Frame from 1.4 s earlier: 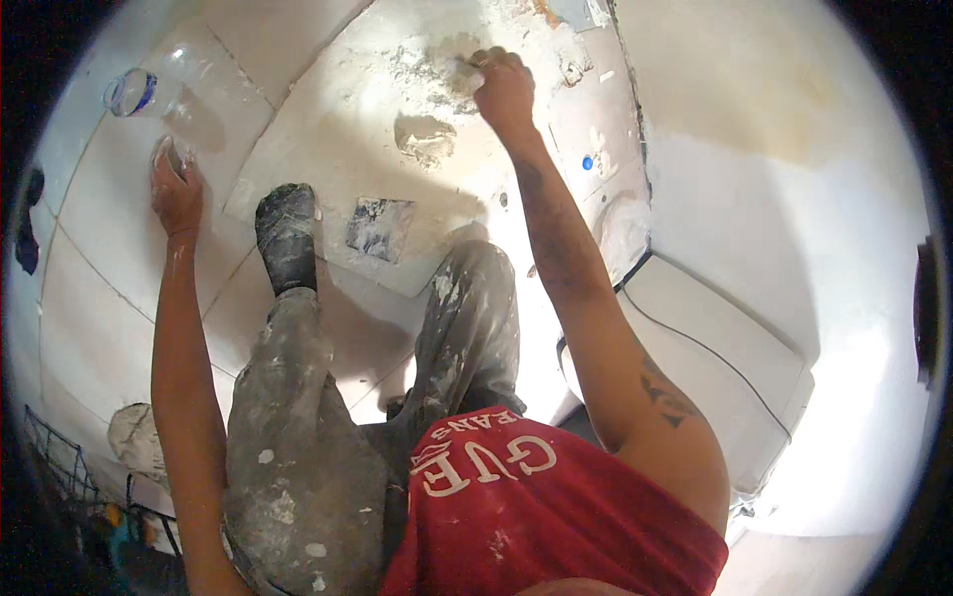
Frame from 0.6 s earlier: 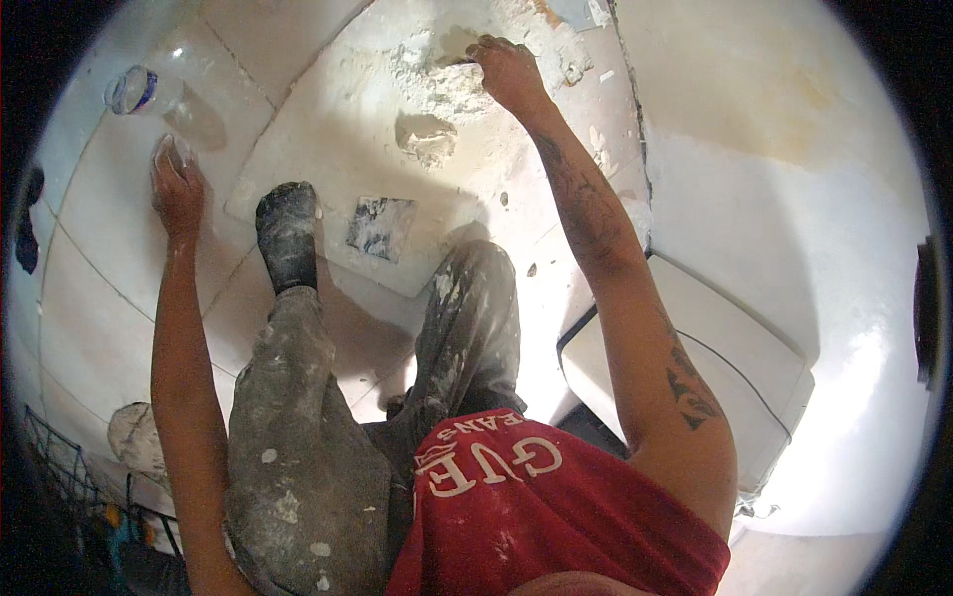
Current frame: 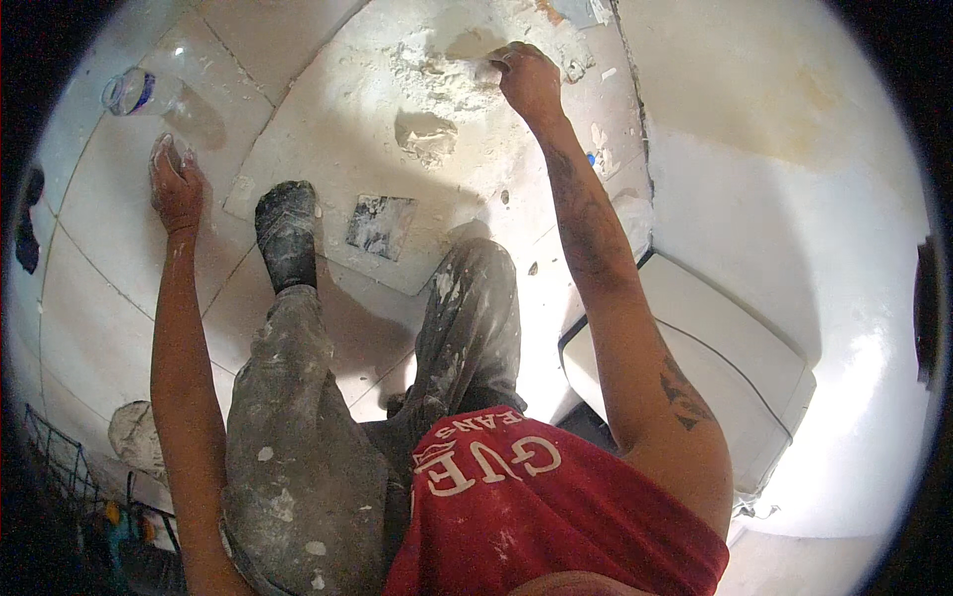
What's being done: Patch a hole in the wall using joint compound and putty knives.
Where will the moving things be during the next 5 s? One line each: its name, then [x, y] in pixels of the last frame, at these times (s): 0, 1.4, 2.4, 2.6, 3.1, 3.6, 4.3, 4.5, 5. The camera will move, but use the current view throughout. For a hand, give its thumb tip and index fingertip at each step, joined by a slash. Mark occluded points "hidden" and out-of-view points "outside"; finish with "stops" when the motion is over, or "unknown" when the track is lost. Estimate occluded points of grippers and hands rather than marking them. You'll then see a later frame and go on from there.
dark metal putty scraper: [488, 61] [477, 39] [438, 43] [459, 59] [535, 92] [489, 93] [474, 91] [481, 77] [494, 84]
right hand: [500, 68]/[491, 56] [501, 45]/[481, 29] [464, 50]/[445, 36] [484, 61]/[464, 47] [537, 81]/[540, 75] [492, 78]/[500, 78] [497, 95]/[481, 76] [500, 90]/[485, 68] [518, 96]/[503, 80]

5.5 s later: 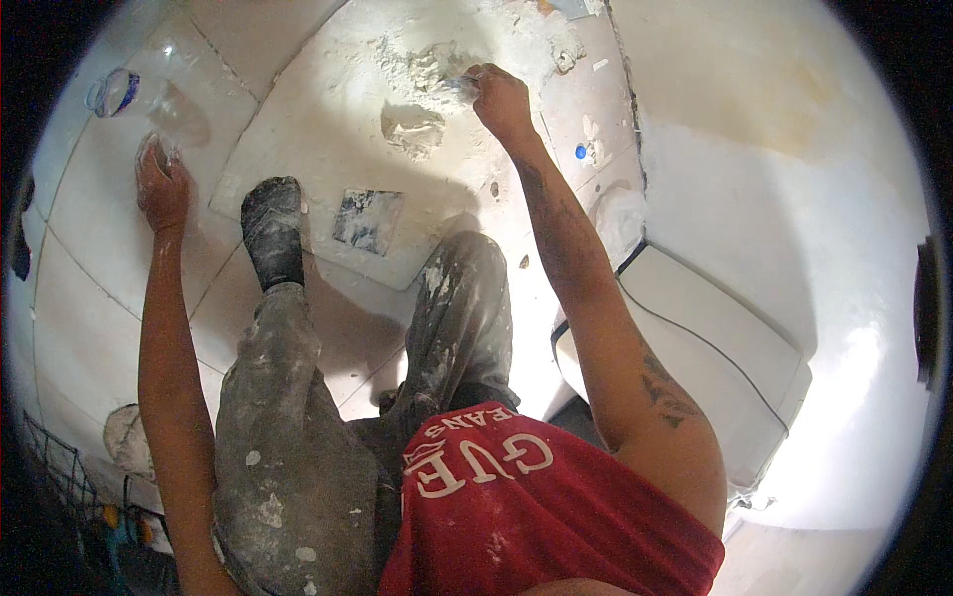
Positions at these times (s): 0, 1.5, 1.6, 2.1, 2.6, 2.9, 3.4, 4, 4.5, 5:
dark metal putty scraper: [463, 86] [456, 95] [457, 101] [457, 99] [455, 93] [455, 89] [455, 88] [455, 81] [472, 58] [480, 49]
right hand: [483, 96]/[469, 75] [471, 112]/[463, 91] [465, 113]/[461, 94] [455, 110]/[459, 95] [447, 104]/[458, 82] [445, 105]/[461, 82] [452, 96]/[463, 79] [463, 98]/[465, 78] [489, 64]/[486, 49] [492, 57]/[487, 45]

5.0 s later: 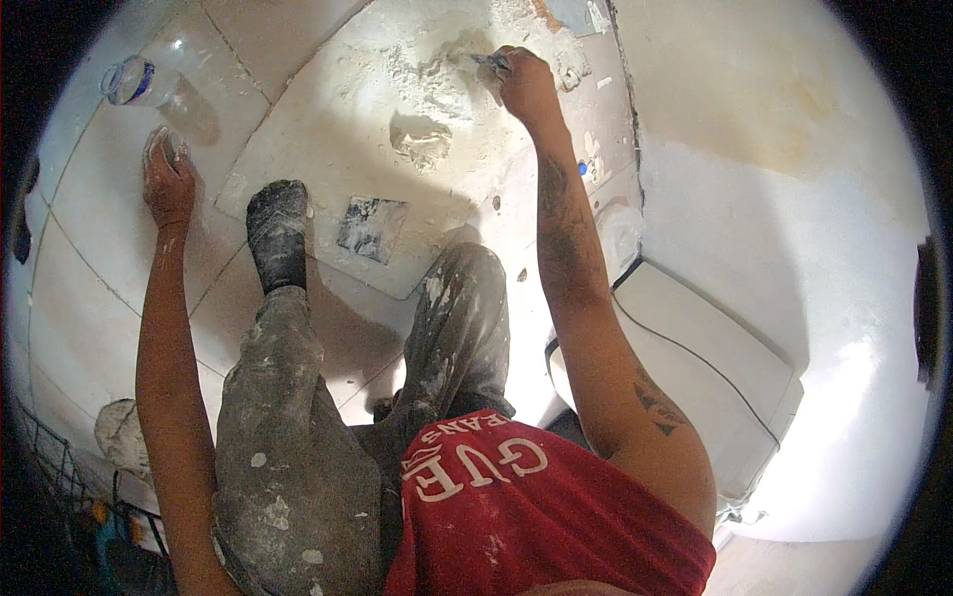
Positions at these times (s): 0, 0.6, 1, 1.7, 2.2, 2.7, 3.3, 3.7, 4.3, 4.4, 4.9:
dark metal putty scraper: [490, 64] [452, 85] [472, 66] [466, 74] [464, 66] [467, 68] [493, 61] [512, 82] [509, 86] [507, 86] [500, 76]
plaster-smeared gray putty scraper: [371, 228] [371, 228] [371, 228] [371, 228] [371, 228] [371, 228] [371, 228] [386, 246] [323, 124] [327, 113] [481, 64]
right hand: [502, 73]/[497, 60] [473, 99]/[463, 72] [480, 72]/[485, 58] [481, 87]/[471, 66] [483, 84]/[473, 67] [491, 82]/[479, 67] [495, 67]/[502, 60] [507, 70]/[520, 65] stops

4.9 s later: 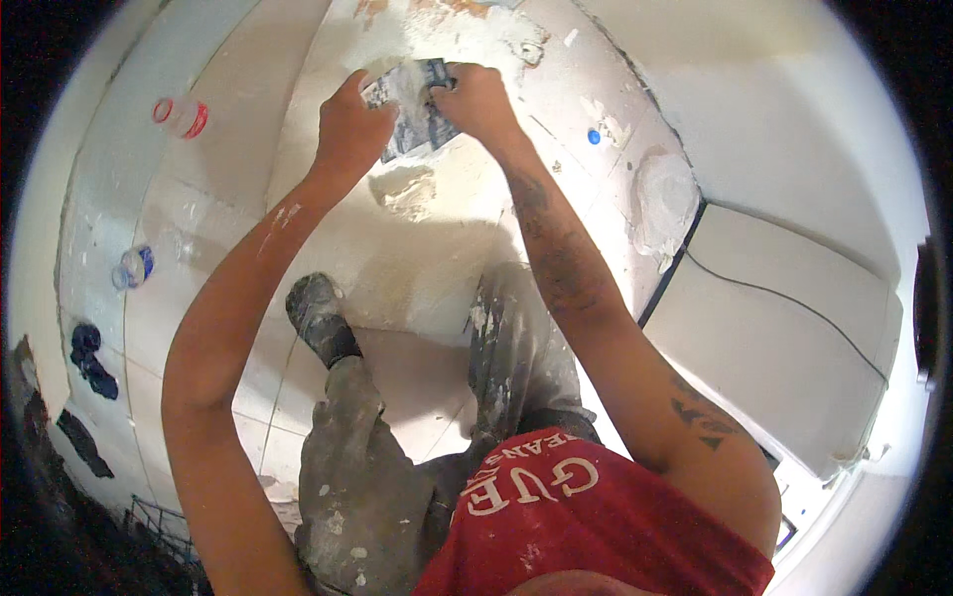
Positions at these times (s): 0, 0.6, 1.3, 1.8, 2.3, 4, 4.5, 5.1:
dark metal putty scraper: [435, 101] [424, 94] [416, 95] [451, 109] [450, 107] [440, 122] [445, 118] [453, 106]
plaster-smeared gray putty scraper: [398, 109] [397, 87] [389, 103] [380, 62] [405, 73] [449, 96] [394, 88] [386, 91]
left hand: [392, 105]/[367, 77] [399, 89]/[378, 70] [385, 89]/[363, 78] [383, 72]/[357, 56] [398, 69]/[375, 54] [427, 102]/[426, 93] [383, 70]/[371, 66] unknown
right hand: [436, 91]/[446, 85] [439, 101]/[445, 102] [442, 116]/[439, 104] [483, 110]/[467, 94] [482, 111]/[465, 91] [457, 126]/[445, 126] [479, 130]/[468, 120] [465, 100]/[491, 86]

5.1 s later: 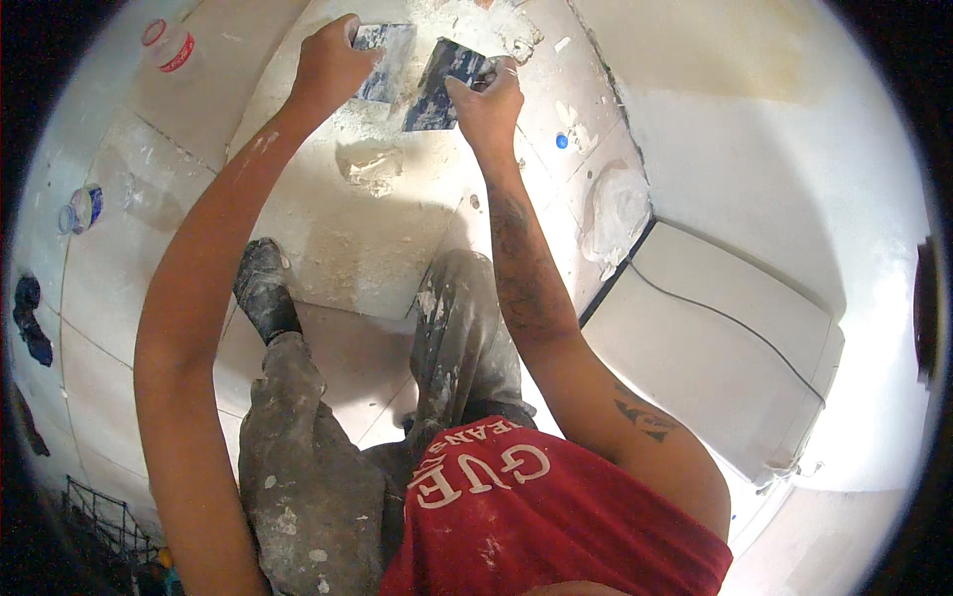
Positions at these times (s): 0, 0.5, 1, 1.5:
plaster-smeared gray putty scraper: [379, 57] [371, 59] [388, 89] [390, 111]
right hand: [457, 81]/[486, 73] [465, 92]/[491, 77] [475, 109]/[461, 89] [455, 95]/[435, 72]

